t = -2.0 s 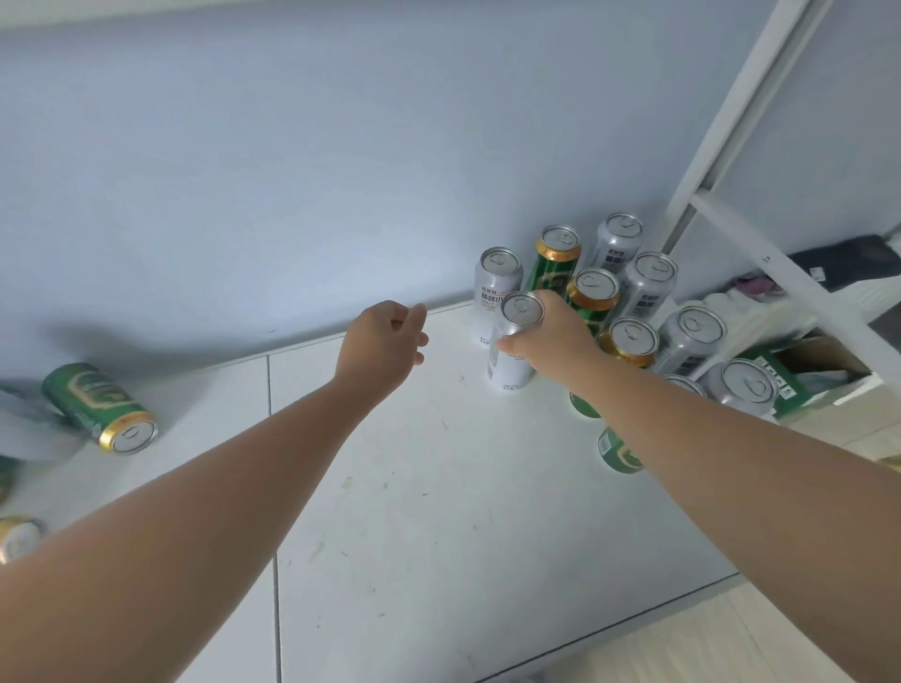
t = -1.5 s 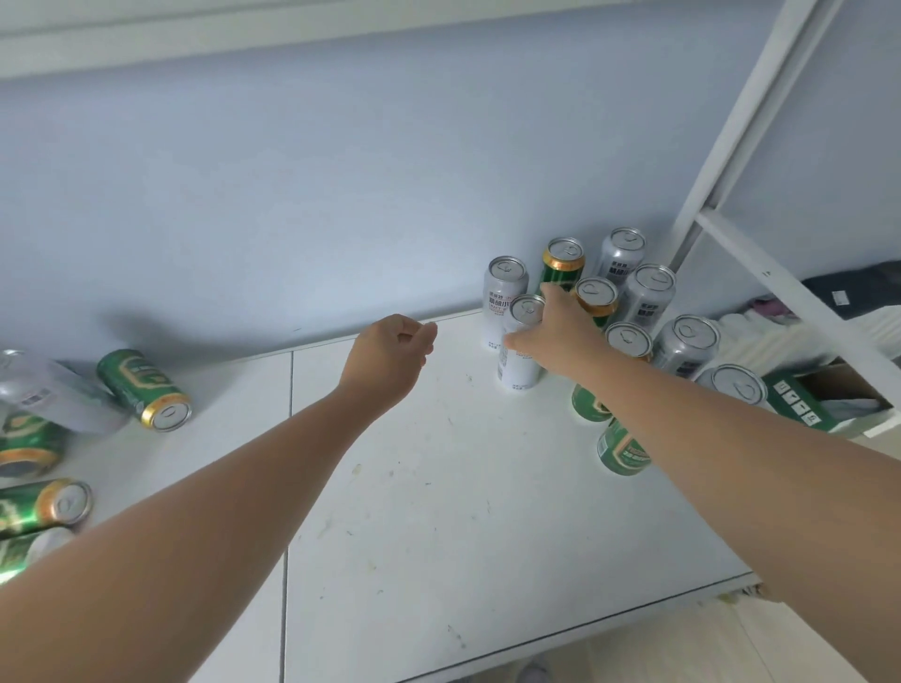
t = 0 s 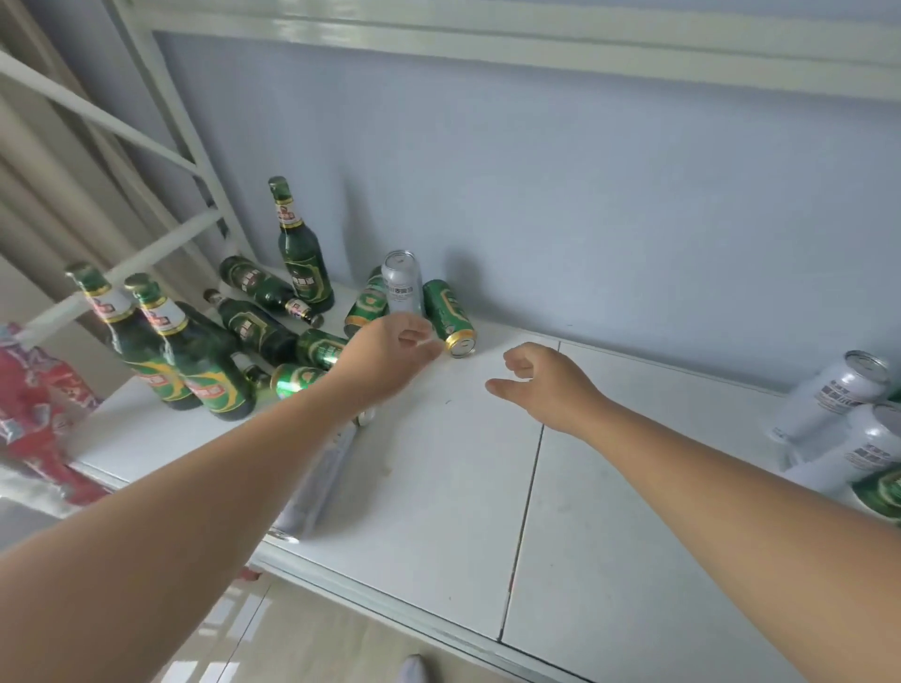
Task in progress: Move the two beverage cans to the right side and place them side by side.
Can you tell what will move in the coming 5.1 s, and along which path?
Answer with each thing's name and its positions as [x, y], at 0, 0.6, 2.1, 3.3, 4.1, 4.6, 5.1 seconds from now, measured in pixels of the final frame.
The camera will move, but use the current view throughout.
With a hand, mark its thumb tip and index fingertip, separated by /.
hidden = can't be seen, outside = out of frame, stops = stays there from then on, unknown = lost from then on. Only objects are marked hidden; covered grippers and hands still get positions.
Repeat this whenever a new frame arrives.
silver beverage can: [315, 482] [315, 482] [299, 421] [620, 410] outside outside outside
silver beverage can: [404, 284] [404, 284] [412, 298] [724, 484] outside outside outside
left hand: [440, 344]/[428, 328] [329, 403]/[302, 389] [297, 434]/[279, 407] [604, 407]/[655, 358] [867, 500]/outside outside outside
right hand: [488, 381]/[507, 362] [396, 346]/[422, 330] [391, 289]/[420, 282] [701, 477]/[738, 462] outside outside outside

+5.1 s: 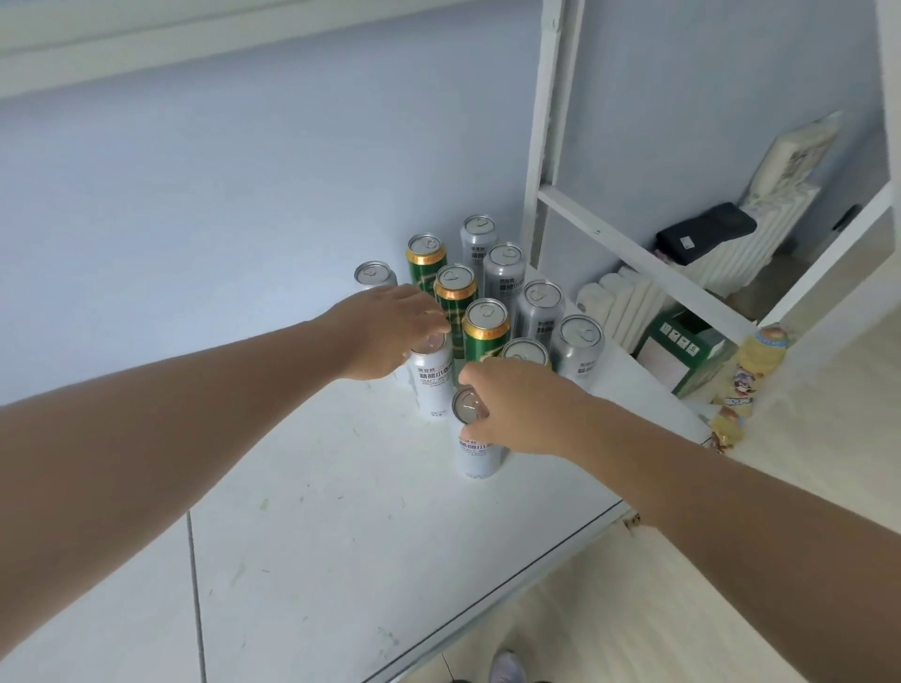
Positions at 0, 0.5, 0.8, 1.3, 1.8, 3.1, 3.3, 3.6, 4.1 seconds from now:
silver beverage can: [477, 434] [464, 424] [465, 424] [452, 422] stops
left hand: [405, 346]/[447, 321] [324, 405]/[336, 378] [297, 451]/[306, 421] [190, 547]/[187, 499] outside outside outside outside outside
right hand: [464, 425]/[479, 396] [475, 417]/[453, 389] [480, 419]/[458, 399] [274, 476]/[258, 416] [49, 634]/[63, 564] outside/[43, 536] outside/[53, 489] outside/[58, 482] outside/[4, 460]

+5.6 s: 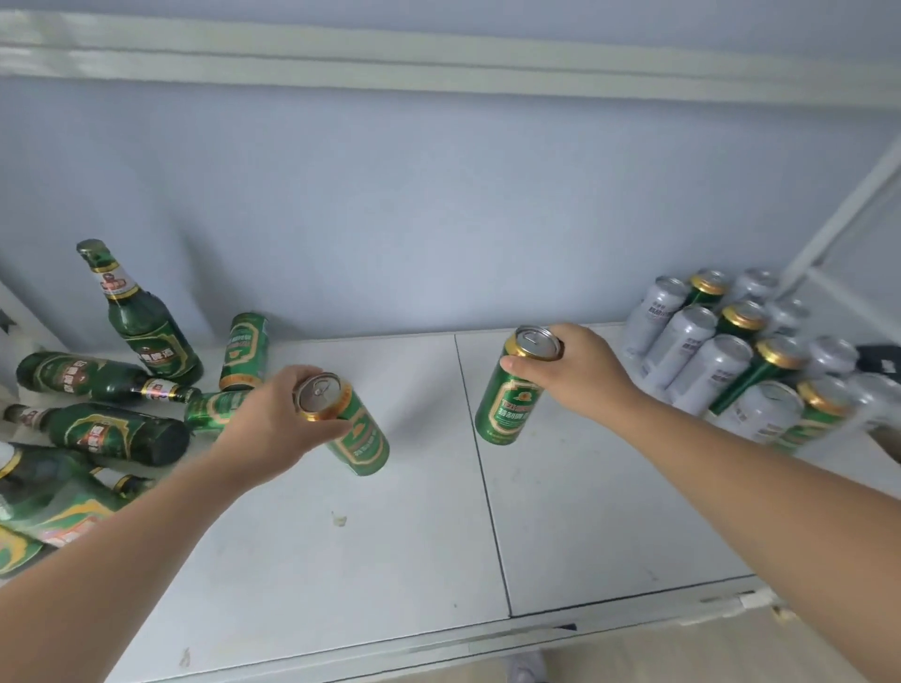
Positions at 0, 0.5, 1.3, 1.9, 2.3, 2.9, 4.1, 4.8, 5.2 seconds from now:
green and gold beer can: [345, 424] [507, 391] [606, 329] [604, 319] [602, 319] stops
green and gold beer can: [515, 384] [641, 409] [645, 368] [631, 352] stops
green and gold beer can: [218, 411] [218, 411] [218, 411] [218, 411] [218, 411] [218, 411] [218, 411] [263, 419] [267, 424]
left hand: [349, 426]/[324, 377] [517, 392]/[505, 352] [621, 329]/[615, 294] [614, 318]/[618, 285] [615, 314]/[612, 273] [595, 312]/[582, 285] [228, 481]/[212, 458] [245, 430]/[244, 386] [239, 434]/[249, 388]
right hand: [504, 360]/[535, 362] [636, 389]/[661, 386] [644, 352]/[660, 346] [624, 335]/[644, 331] [620, 334]/[641, 330] [624, 321]/[631, 299] [311, 461]/[323, 429] [311, 371]/[339, 376] [261, 349]/[240, 332]

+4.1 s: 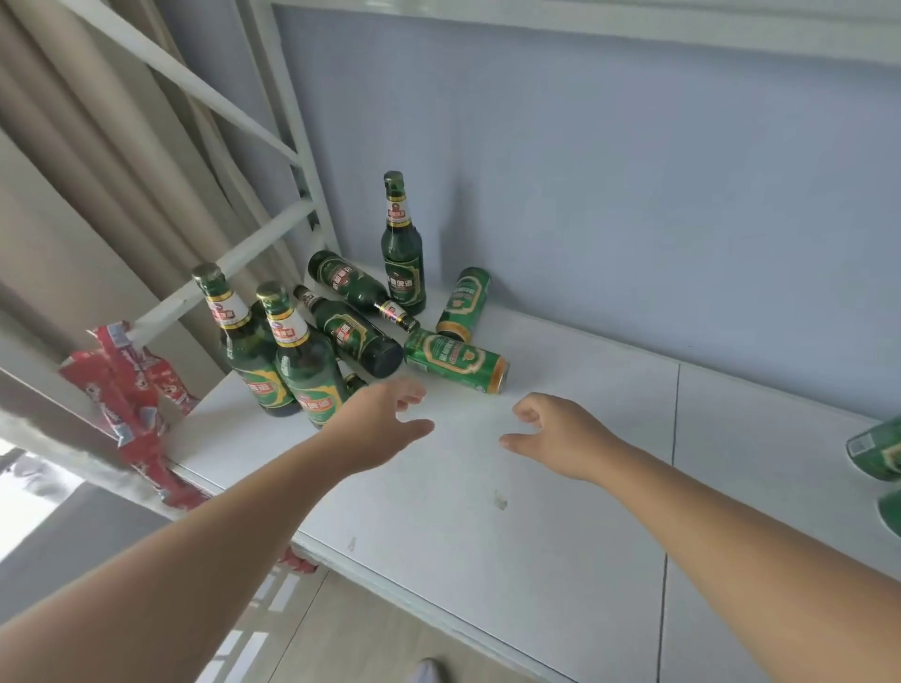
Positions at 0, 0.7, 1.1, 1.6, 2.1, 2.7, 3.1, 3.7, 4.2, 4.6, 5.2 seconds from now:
green and gold beer can: [456, 360] [461, 371] [463, 377] [466, 382] [456, 355] [507, 352] [660, 409] outside outside stops
green and gold beer can: [465, 303] [465, 303] [461, 308] [465, 320] [516, 310] [642, 355] [791, 472] outside outside outside outside
left hand: [428, 422]/[420, 393] [446, 376]/[457, 337] [439, 377]/[460, 340] [443, 384]/[454, 346] [452, 378]/[442, 347] [525, 372]/[498, 344] [686, 442]/[656, 393] outside outside outside outside
right hand: [500, 438]/[517, 410] [519, 346]/[543, 362] [480, 306]/[467, 284] [487, 328]/[471, 295] [500, 320]/[517, 308] [614, 368]/[650, 354] [763, 487]/[817, 476] outside outside outside outside

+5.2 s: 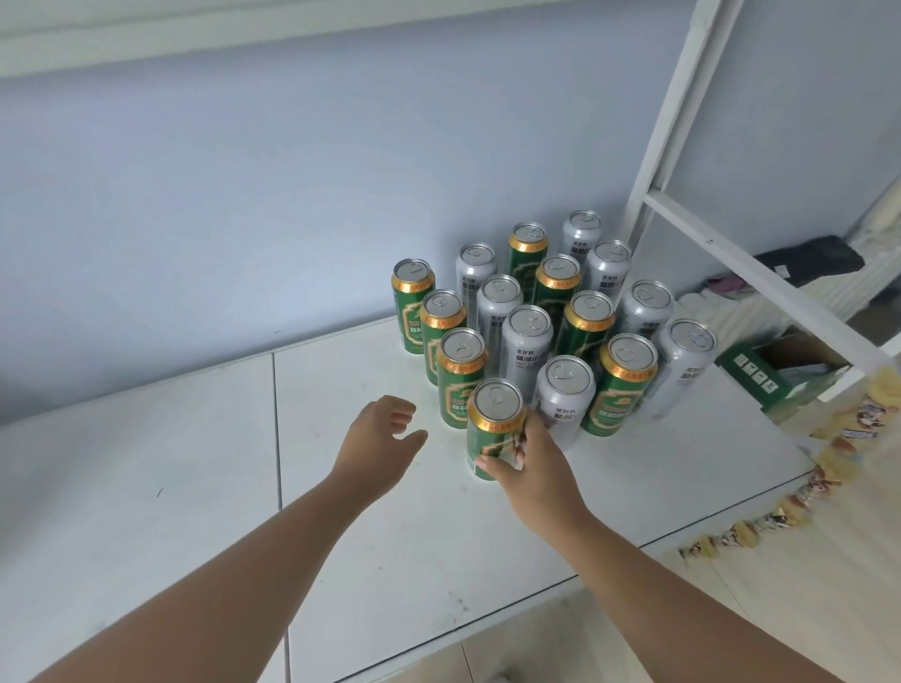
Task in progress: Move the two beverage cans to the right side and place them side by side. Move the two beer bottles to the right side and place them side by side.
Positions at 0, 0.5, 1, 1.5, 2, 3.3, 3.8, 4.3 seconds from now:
green and gold beer can: [494, 428] [495, 427] [516, 424] stops
left hand: [420, 432]/[411, 411] [402, 448]/[393, 422] [265, 515]/[258, 482] outside outside outside outside outside
right hand: [479, 461]/[500, 413] [482, 471]/[505, 450] [442, 502]/[478, 479] [124, 634]/[187, 562] outside/[79, 633] outside outside outside

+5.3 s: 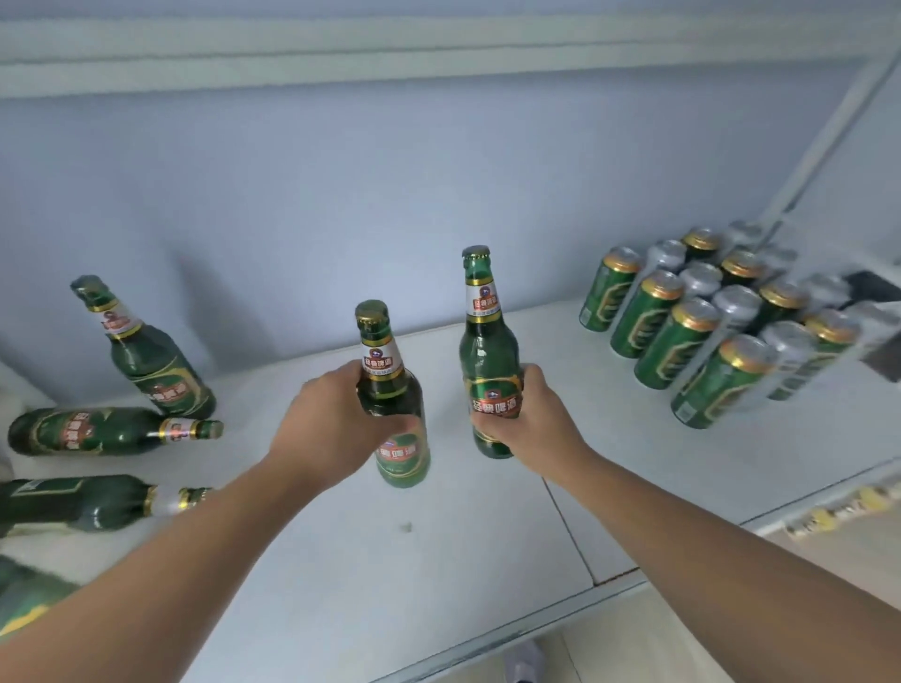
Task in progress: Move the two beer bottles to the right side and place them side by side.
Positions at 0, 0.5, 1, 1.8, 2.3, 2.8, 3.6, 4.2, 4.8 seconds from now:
green glass beer bottle: [391, 401] [505, 336] [508, 301] [501, 295] [504, 295] [507, 309] [507, 309] hidden hidden
green glass beer bottle: [490, 363] [580, 321] [567, 295] [544, 294] [543, 292] [549, 312] [549, 312] hidden hidden
green glass beer bottle: [28, 596] [28, 596] [28, 596] [28, 596] [28, 596] [28, 596] [28, 596] [6, 592] outside
green glass beer bottle: [87, 503] [87, 503] [87, 503] [87, 503] [87, 503] [87, 503] [87, 503] [128, 470] [125, 468]
left hand: [412, 419]/[393, 389] [540, 340]/[524, 322] [539, 303]/[522, 288] [533, 298]/[506, 286] [542, 304]/[513, 288] [480, 349]/[447, 327] [203, 502]/[170, 492] [37, 617]/outside [21, 586]/outside
right hand: [470, 418]/[499, 377] [579, 363]/[595, 335] [560, 328]/[575, 305] [546, 326]/[556, 292] [551, 331]/[573, 306] [521, 364]/[532, 357] [261, 467]/[276, 455] [179, 487]/[202, 480] [158, 465]/[174, 459]

